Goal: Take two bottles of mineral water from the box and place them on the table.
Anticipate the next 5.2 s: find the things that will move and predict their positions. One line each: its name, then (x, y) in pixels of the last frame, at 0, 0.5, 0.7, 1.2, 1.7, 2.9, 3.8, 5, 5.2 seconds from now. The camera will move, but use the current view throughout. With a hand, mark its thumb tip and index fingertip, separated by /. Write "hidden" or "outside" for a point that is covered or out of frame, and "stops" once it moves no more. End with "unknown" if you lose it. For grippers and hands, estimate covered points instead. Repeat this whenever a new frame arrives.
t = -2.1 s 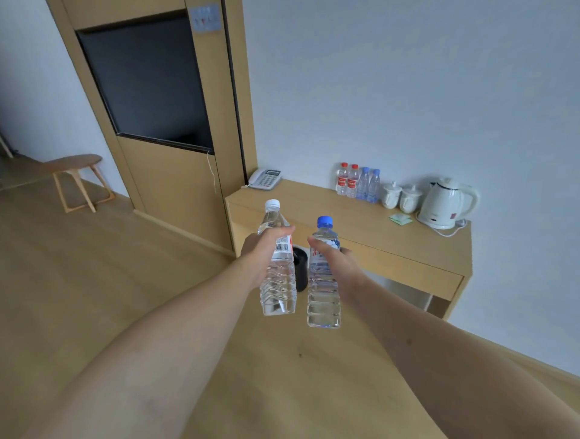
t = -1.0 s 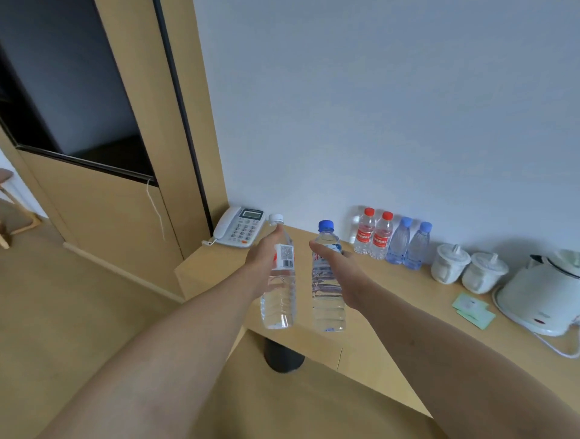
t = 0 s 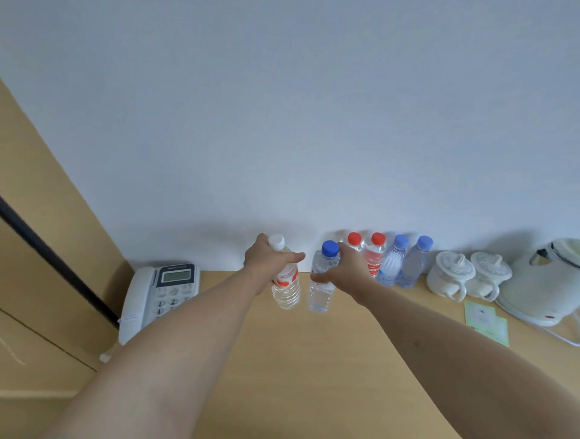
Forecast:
white-capped water bottle with red and white label: (284, 274) (296, 258) (298, 257) (297, 255) (307, 251) (308, 274) hidden hidden hidden
clear water bottle with dark blue cap: (323, 277) (321, 254) (323, 254) (326, 255) (328, 252) (336, 276) hidden hidden hidden
left hand: (302, 253)/(278, 247) (310, 238)/(288, 242) (310, 242)/(300, 233) (313, 234)/(297, 232) (319, 225)/(305, 232) outside unknown
right hand: (310, 277)/(325, 252) (319, 259)/(321, 235) (320, 255)/(326, 235) (334, 244)/(324, 230) (337, 239)/(327, 227) outside unknown

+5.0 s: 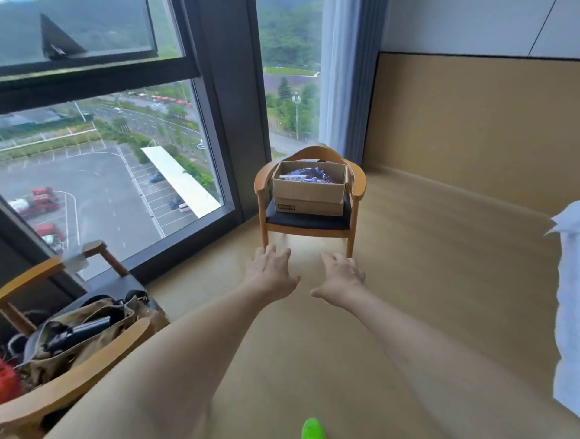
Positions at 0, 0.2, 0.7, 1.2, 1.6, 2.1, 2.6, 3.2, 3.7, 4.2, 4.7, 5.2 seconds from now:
white-capped water bottle with white and navy label: hidden (298, 178) (298, 178) (298, 178) (298, 178) (298, 178) (299, 181) (290, 148) (249, 119) (195, 126) (175, 158) (185, 222)
purple-capped Ganten water bottle: hidden hidden hidden hidden hidden (332, 183) (332, 183) (314, 152) (273, 120) (231, 113) (207, 132) (215, 178)
left hand: (300, 275)/(288, 254) (296, 230)/(285, 216) (297, 178)/(291, 171) (295, 156)/(291, 151) (297, 161)/(293, 159) (302, 180)/(300, 177) (297, 186)/(298, 178) (292, 153)/(287, 149) (259, 107)/(250, 114) (202, 109)/(189, 119) (171, 133)/(158, 151) (164, 180)/(152, 215)
right hand: (309, 289)/(320, 254) (305, 242)/(313, 216) (301, 194)/(309, 178) (304, 167)/(313, 157) (309, 166)/(314, 160) (318, 185)/(319, 183) (321, 191)/(319, 188) (308, 154)/(313, 149) (270, 110)/(276, 111) (215, 105)/(216, 110) (175, 135)/(173, 137) (167, 189)/(160, 196)

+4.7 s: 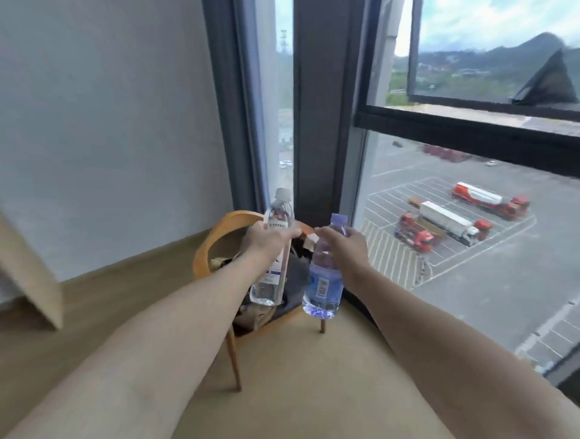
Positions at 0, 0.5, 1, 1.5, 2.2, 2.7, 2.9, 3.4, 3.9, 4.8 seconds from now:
white-capped water bottle with white and navy label: (273, 249) (9, 268) outside outside outside outside outside outside outside outside
purple-capped Ganten water bottle: (326, 268) (81, 283) outside outside outside outside outside outside outside outside
left hand: (300, 227)/(282, 229) (42, 232)/(31, 241) outside outside outside outside outside outside outside outside
right hand: (316, 234)/(322, 234) (66, 242)/(85, 243) outside outside outside outside outside outside outside outside

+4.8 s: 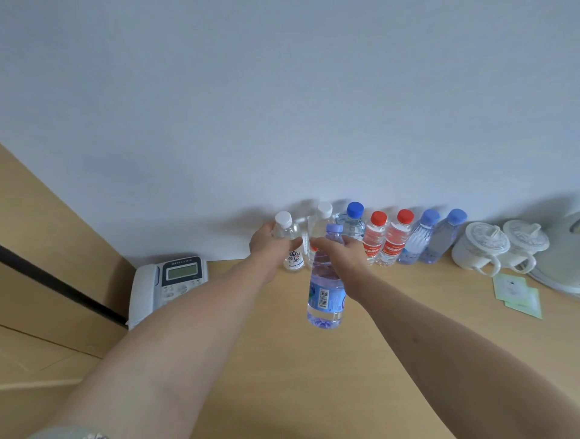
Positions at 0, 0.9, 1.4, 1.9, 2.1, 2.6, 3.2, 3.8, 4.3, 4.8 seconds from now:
purple-capped Ganten water bottle: (328, 279) (283, 285) (252, 283) (251, 261) (250, 256) (247, 255) (253, 255) (256, 252) (256, 252) hidden
left hand: (300, 240)/(286, 226) (271, 243)/(254, 227) (227, 240)/(216, 228) (216, 235)/(208, 223) (213, 238)/(205, 225) (200, 242)/(194, 231) (206, 234)/(199, 219) (242, 245)/(237, 223) (413, 290)/(416, 251) outside
right hand: (312, 242)/(319, 246) (257, 264)/(274, 264) (234, 272)/(249, 260) (244, 242)/(257, 238) (239, 232)/(255, 233) (251, 235)/(256, 231) (255, 230)/(262, 229) (258, 244)/(267, 224) (437, 319)/(470, 288) outside

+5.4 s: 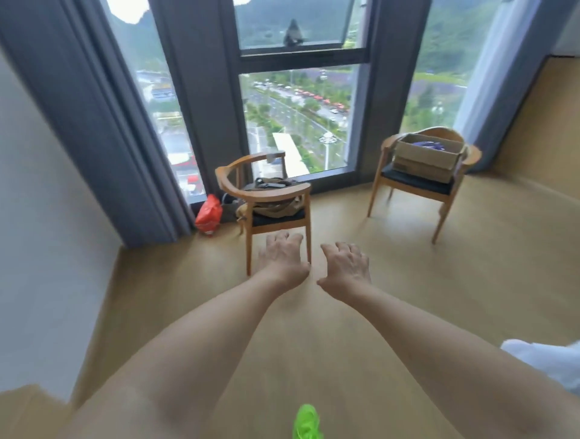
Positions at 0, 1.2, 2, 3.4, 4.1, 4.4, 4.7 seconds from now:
purple-capped Ganten water bottle: hidden hidden (429, 115) (425, 148) (424, 150) (424, 148) (429, 141)
left hand: (308, 261)/(299, 236) (423, 147)/(423, 139) (420, 124)/(421, 120) (421, 150)/(426, 154) (419, 151)/(427, 159) (419, 150)/(426, 157) (431, 142)/(432, 148)
right hand: (318, 277)/(322, 248) (429, 156)/(435, 145) (430, 129)/(439, 125) (441, 154)/(448, 155) (442, 159)/(449, 157) (445, 157)/(448, 155) (439, 149)/(447, 147)

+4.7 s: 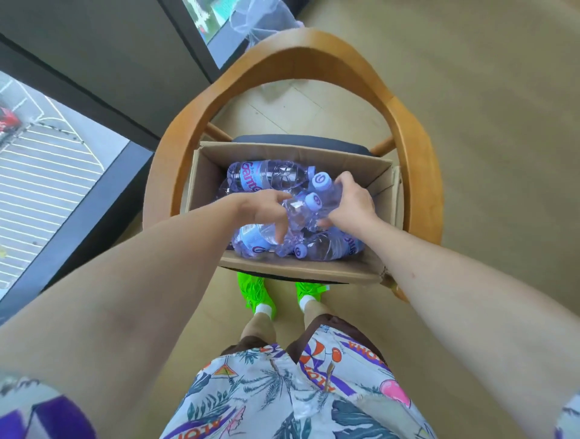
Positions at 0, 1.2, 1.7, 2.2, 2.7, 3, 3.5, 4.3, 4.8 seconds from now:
purple-capped Ganten water bottle: (274, 225) outside hidden hidden hidden hidden hidden hidden hidden
purple-capped Ganten water bottle: (333, 205) outside outside outside hidden hidden hidden hidden hidden
left hand: (280, 239)/(290, 202) outside unknown
right hand: (313, 224)/(335, 192) outside unknown

